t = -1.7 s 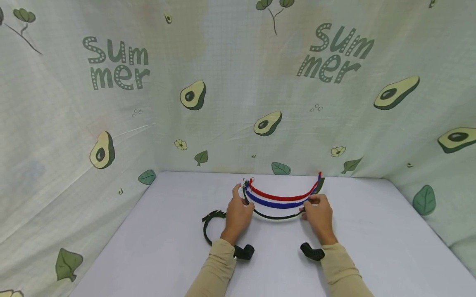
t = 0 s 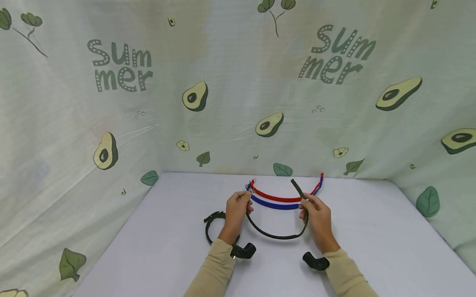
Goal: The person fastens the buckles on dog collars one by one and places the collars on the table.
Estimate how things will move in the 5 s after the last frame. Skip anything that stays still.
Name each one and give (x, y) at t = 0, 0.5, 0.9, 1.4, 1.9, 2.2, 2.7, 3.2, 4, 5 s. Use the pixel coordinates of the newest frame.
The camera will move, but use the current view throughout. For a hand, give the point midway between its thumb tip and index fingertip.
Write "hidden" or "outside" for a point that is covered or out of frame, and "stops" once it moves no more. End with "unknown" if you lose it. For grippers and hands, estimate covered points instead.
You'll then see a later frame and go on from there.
left hand: (251, 194) (255, 194) (255, 192) (258, 191) (259, 190) (260, 190) (267, 193) (272, 196) stops
right hand: (305, 199) (298, 201) (294, 202) (294, 203) (292, 205) (292, 205) (288, 204) (285, 205) (282, 204) (282, 207)

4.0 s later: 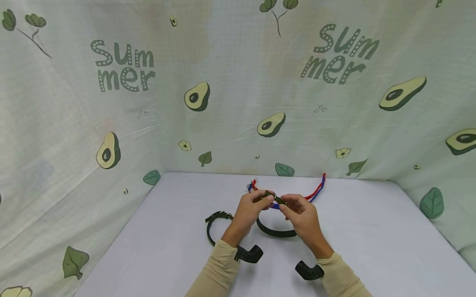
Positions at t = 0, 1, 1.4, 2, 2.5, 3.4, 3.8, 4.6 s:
left hand: (276, 198) (276, 195) (270, 190) (284, 205) stops
right hand: (283, 204) (283, 207) (284, 207) (288, 205) (296, 195) (295, 197) (297, 202) (299, 205)

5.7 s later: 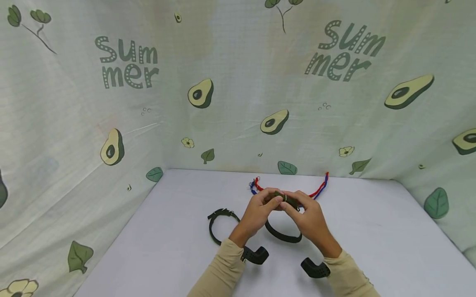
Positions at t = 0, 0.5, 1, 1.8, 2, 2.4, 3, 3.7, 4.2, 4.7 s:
left hand: (285, 198) (278, 191) (285, 200) (292, 201) (293, 201) (290, 200) (286, 199) stops
right hand: (285, 201) (292, 202) (292, 200) (297, 195) (297, 194) (293, 197) (294, 199) (295, 198) (298, 198) (294, 200)

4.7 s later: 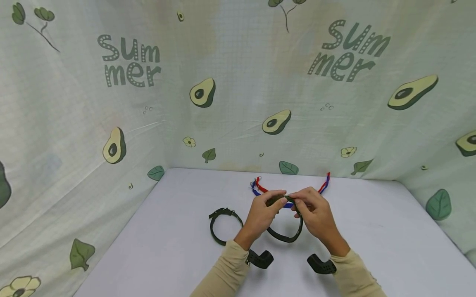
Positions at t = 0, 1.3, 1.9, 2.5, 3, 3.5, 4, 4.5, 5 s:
dark green dog collar: (284, 238) (264, 258) stops
blue dog collar: (289, 205) (289, 205) (289, 205) (290, 206) (291, 206) (292, 209) (289, 212) (289, 214) (288, 224)
left hand: (289, 198) (263, 218) (268, 208) (268, 199) (269, 202) (268, 204) (264, 202) (263, 198) (258, 192)
right hand: (296, 201) (271, 221) (292, 209) (319, 199) (321, 203) (322, 203) (320, 198) (326, 197) (317, 195)

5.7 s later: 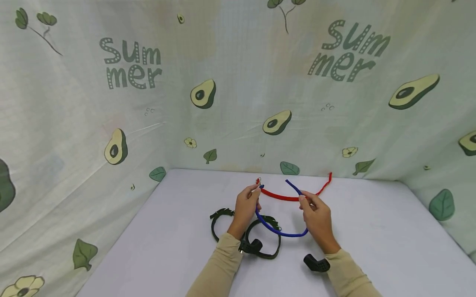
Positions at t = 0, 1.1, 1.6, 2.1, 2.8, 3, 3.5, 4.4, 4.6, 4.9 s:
blue dog collar: (284, 234) (283, 239) (287, 243) (288, 246) (288, 240) (288, 240) (290, 239) (293, 240) (292, 240) (288, 238)
left hand: (262, 187) (276, 192) (282, 194) (286, 196) (281, 191) (279, 189) (290, 198) stops
right hand: (303, 196) (289, 202) (288, 202) (285, 203) (291, 206) (291, 206) (293, 203) (301, 193) (300, 191) (302, 189)

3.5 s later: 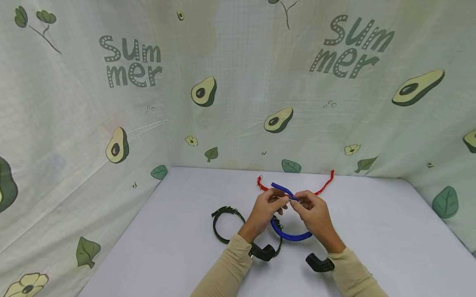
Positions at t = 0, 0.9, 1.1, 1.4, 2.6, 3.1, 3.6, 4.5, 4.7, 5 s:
left hand: (291, 197) (294, 199) (294, 200) (292, 198) (294, 197) (288, 193) (287, 193) (275, 187) (281, 191) (292, 199)
right hand: (295, 202) (303, 191) (302, 190) (304, 187) (302, 197) (298, 195) (292, 199) (293, 198) (295, 197) (298, 194)

